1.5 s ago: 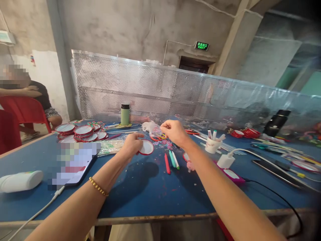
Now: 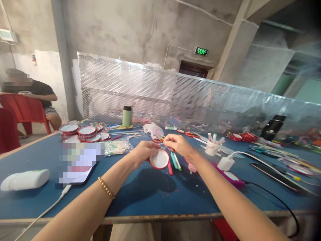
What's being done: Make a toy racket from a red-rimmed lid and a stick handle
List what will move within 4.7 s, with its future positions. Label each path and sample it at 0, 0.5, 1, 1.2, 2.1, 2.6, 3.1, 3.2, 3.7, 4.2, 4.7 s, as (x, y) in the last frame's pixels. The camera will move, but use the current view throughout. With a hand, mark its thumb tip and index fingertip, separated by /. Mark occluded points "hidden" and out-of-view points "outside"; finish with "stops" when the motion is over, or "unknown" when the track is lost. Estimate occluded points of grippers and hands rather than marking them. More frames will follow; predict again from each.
red-rimmed white round lid: (160, 159) (159, 161) (164, 163) (164, 175) (151, 146) (158, 148) (158, 145) (157, 145) (157, 145) (158, 143) (156, 137)
left hand: (158, 153)/(162, 149) (164, 155)/(163, 154) (170, 154)/(165, 154) (174, 166)/(167, 164) (151, 139)/(148, 141) (157, 146)/(156, 146) (157, 147)/(158, 149) (156, 146)/(157, 148) (157, 146)/(157, 150) (155, 147)/(157, 149) (153, 141)/(155, 141)
right hand: (164, 143)/(164, 146) (162, 149)/(161, 153) (163, 150)/(165, 151) (169, 144)/(169, 149) (159, 149)/(158, 157) (159, 148)/(161, 157) (160, 149)/(158, 153) (159, 152)/(157, 151) (159, 155)/(156, 154) (160, 154)/(156, 150) (160, 154)/(157, 143)

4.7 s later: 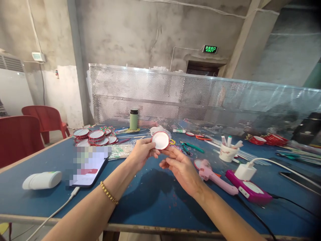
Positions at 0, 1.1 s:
red-rimmed white round lid: (160, 141) (157, 160)
left hand: (157, 145)/(160, 145) (153, 158)/(155, 158)
right hand: (165, 159)/(162, 147) (178, 146)/(174, 148)

